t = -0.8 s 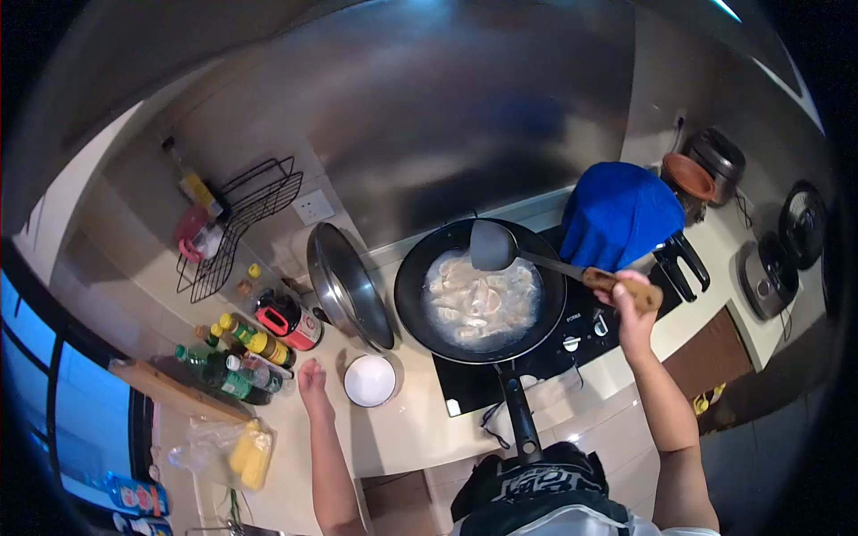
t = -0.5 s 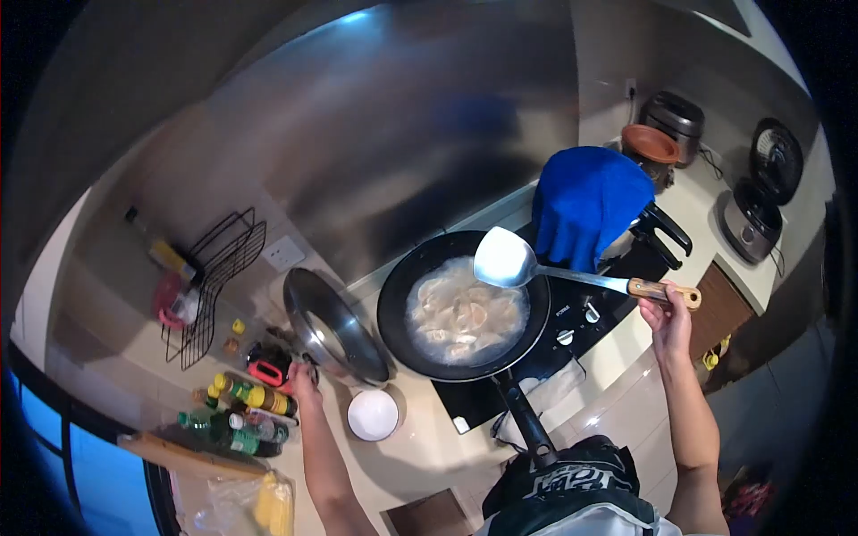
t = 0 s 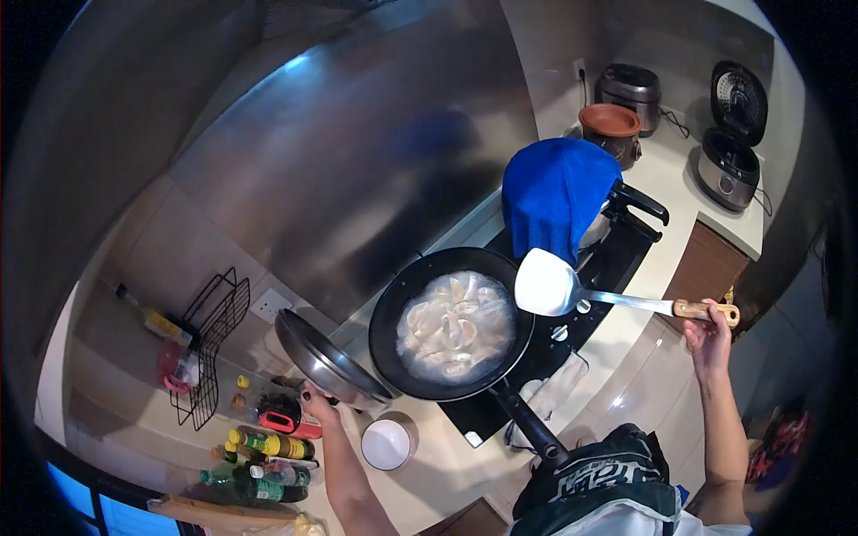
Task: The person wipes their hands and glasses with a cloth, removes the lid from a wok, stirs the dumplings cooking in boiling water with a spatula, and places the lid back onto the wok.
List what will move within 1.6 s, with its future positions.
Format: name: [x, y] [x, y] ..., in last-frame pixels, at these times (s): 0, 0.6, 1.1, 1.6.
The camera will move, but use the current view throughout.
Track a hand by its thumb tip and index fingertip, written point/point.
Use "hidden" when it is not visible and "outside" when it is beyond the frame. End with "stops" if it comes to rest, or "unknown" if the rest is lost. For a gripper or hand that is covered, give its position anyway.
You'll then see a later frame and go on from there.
metal spatula with wooden handle: [619, 299] [660, 328] [654, 356] [626, 382]
steel wok lid with black handle: [328, 362] [397, 299] [462, 317] [461, 319]
left hand: [307, 382]/[314, 385] [332, 296]/[327, 310] [430, 282]/[430, 290] [439, 286]/[438, 291]
right hand: [714, 304]/[703, 299] [733, 320]/[725, 317] [722, 340]/[714, 341] [689, 352]/[681, 351]

